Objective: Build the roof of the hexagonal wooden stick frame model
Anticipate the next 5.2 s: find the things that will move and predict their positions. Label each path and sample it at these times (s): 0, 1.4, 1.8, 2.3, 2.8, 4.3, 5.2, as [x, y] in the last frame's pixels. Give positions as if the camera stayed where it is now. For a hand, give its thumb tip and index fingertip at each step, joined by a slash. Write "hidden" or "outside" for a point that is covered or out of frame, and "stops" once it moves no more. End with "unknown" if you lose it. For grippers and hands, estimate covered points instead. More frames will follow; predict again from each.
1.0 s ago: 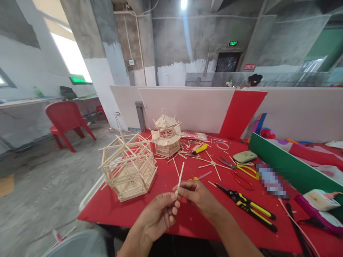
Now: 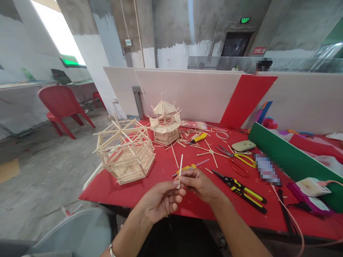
black and yellow snips: [237, 188] [219, 182] [198, 178] [195, 180] [197, 177] [239, 188] [253, 187]
thin wooden stick: [181, 171] [184, 156] [184, 155] [192, 157] [195, 156] [194, 162] [202, 172]
left hand: [179, 183]/[182, 187] [185, 171]/[183, 173] [180, 170]/[181, 176] [181, 173]/[182, 170] [182, 172]/[186, 171] [187, 173]/[185, 178] [202, 175]/[199, 179]
right hand: [178, 178]/[177, 185] [222, 190]/[213, 181] [204, 193]/[196, 167] [200, 194]/[192, 172] [202, 189]/[194, 168] [246, 198]/[243, 181] [207, 171]/[201, 173]

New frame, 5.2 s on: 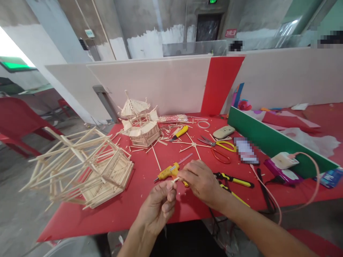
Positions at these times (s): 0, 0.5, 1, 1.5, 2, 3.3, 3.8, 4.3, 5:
black and yellow snips: [225, 182] [225, 182] [225, 182] [225, 182] [225, 182] [228, 184] [174, 194] [165, 193] [166, 190]
thin wooden stick: [177, 178] [183, 160] [182, 157] [177, 162] [174, 172] [152, 172] [127, 169] [151, 166] [149, 170]
left hand: [175, 185]/[175, 189] [165, 161]/[166, 163] [169, 155]/[168, 159] [176, 163]/[177, 167] [173, 172]/[176, 176] [145, 183]/[150, 187] [122, 186]/[126, 186] [136, 188]/[142, 179] [138, 188]/[143, 195]
right hand: [182, 177]/[178, 178] [190, 159]/[183, 159] [186, 155]/[184, 158] [178, 160]/[178, 160] [176, 168]/[176, 169] [236, 195]/[231, 186] [180, 214]/[167, 181] [170, 214]/[157, 182] [177, 208]/[162, 177]

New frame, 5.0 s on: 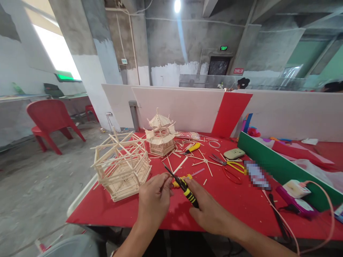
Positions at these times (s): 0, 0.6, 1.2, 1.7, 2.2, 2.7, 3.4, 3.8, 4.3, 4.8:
black and yellow snips: [186, 191] [190, 188] [194, 187] [199, 185] [235, 186] [240, 184] hidden hidden hidden hidden
thin wooden stick: [180, 166] [181, 169] [186, 174] [189, 168] [199, 171] [194, 175] [194, 162] [193, 161] [192, 163] [187, 163]
left hand: [171, 178]/[173, 185] [180, 180]/[177, 189] [183, 188]/[180, 192] [189, 176]/[184, 184] [191, 171]/[187, 183] [189, 174]/[193, 177] [181, 161]/[180, 164] [178, 163]/[179, 164] [181, 165]/[183, 168] [189, 163]/[187, 164]
right hand: [195, 209]/[182, 179] [199, 203]/[188, 177] [205, 197]/[192, 171] [210, 197]/[199, 171] [229, 187]/[225, 173] [198, 173]/[199, 178] [201, 163]/[196, 164] [196, 160]/[195, 163] [195, 162]/[195, 165] [190, 163]/[190, 163]

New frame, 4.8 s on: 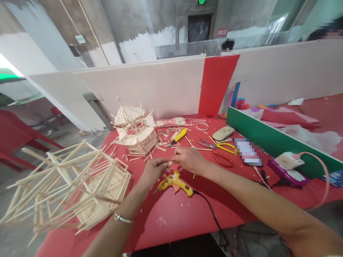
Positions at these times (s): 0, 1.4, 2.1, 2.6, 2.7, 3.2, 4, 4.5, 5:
black and yellow snips: hidden [232, 182] [233, 180] [190, 191] [185, 191] [181, 190] [181, 190] [184, 193] [183, 190]
thin wooden stick: [170, 163] [165, 179] [161, 182] [155, 182] [154, 183] [157, 177] [160, 187] [159, 193] [161, 188]
left hand: [171, 163]/[170, 163] [163, 188]/[167, 190] [162, 191]/[164, 194] [159, 194]/[159, 195] [158, 196]/[159, 195] [156, 192]/[161, 194] [156, 202]/[158, 201] [154, 215]/[157, 208] [160, 203]/[160, 203]
right hand: [172, 162]/[173, 162] [247, 198]/[241, 180] [241, 192]/[238, 184] [202, 208]/[183, 181] [197, 207]/[181, 181] [190, 205]/[179, 176] [194, 201]/[180, 178] [197, 207]/[175, 180] [195, 202]/[178, 176]

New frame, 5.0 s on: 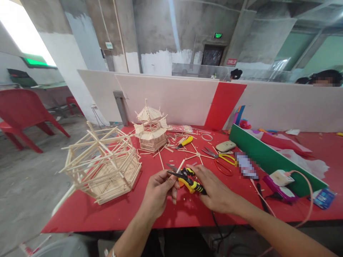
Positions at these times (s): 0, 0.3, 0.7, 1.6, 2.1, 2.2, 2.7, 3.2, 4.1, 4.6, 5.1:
black and yellow snips: [190, 181] [191, 182] [192, 181] [206, 174] [208, 168] [207, 167] [206, 171] [204, 178] [205, 183] [204, 184] [200, 184]
thin wooden stick: [180, 168] [180, 169] [180, 165] [167, 160] [173, 157] [174, 157] [183, 160] [181, 167] stops
left hand: [180, 176]/[176, 180] [178, 180]/[175, 182] [177, 176]/[175, 179] [170, 161]/[169, 166] [172, 159]/[171, 161] [178, 157]/[176, 160] [187, 162]/[184, 167] [179, 170]/[183, 174] [181, 173]/[184, 176] [183, 171]/[183, 176] [184, 173]/[182, 178]
right hand: [200, 192]/[189, 168] [199, 192]/[187, 168] [202, 193]/[188, 169] [214, 189]/[200, 175] [216, 182]/[203, 171] [214, 181]/[202, 172] [209, 184]/[198, 172] [215, 193]/[199, 180] [216, 197]/[197, 182] [213, 198]/[197, 185] [211, 202]/[190, 190]

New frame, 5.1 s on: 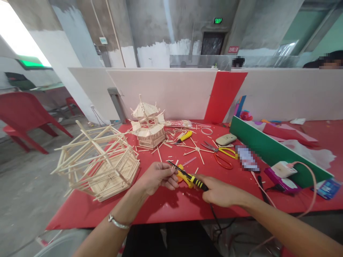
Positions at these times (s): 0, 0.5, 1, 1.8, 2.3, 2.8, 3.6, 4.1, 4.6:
black and yellow snips: [195, 181] [192, 185] [190, 180] [189, 179] [194, 172] [207, 171] [219, 172] [219, 172] hidden
thin wooden stick: [176, 164] [174, 167] [175, 163] [175, 165] [171, 167] [162, 162] hidden hidden hidden
left hand: [179, 169]/[178, 174] [178, 174]/[176, 179] [176, 167]/[176, 177] [174, 171]/[172, 175] [172, 167]/[171, 172] [164, 161]/[163, 167] [166, 158]/[165, 161] unknown
right hand: [208, 197]/[187, 186] [205, 200]/[187, 184] [200, 195]/[186, 176] [197, 193]/[188, 169] [200, 184]/[191, 167] [207, 178]/[206, 169] [196, 158]/[192, 158] [135, 155]/[137, 151] [137, 156]/[138, 152]

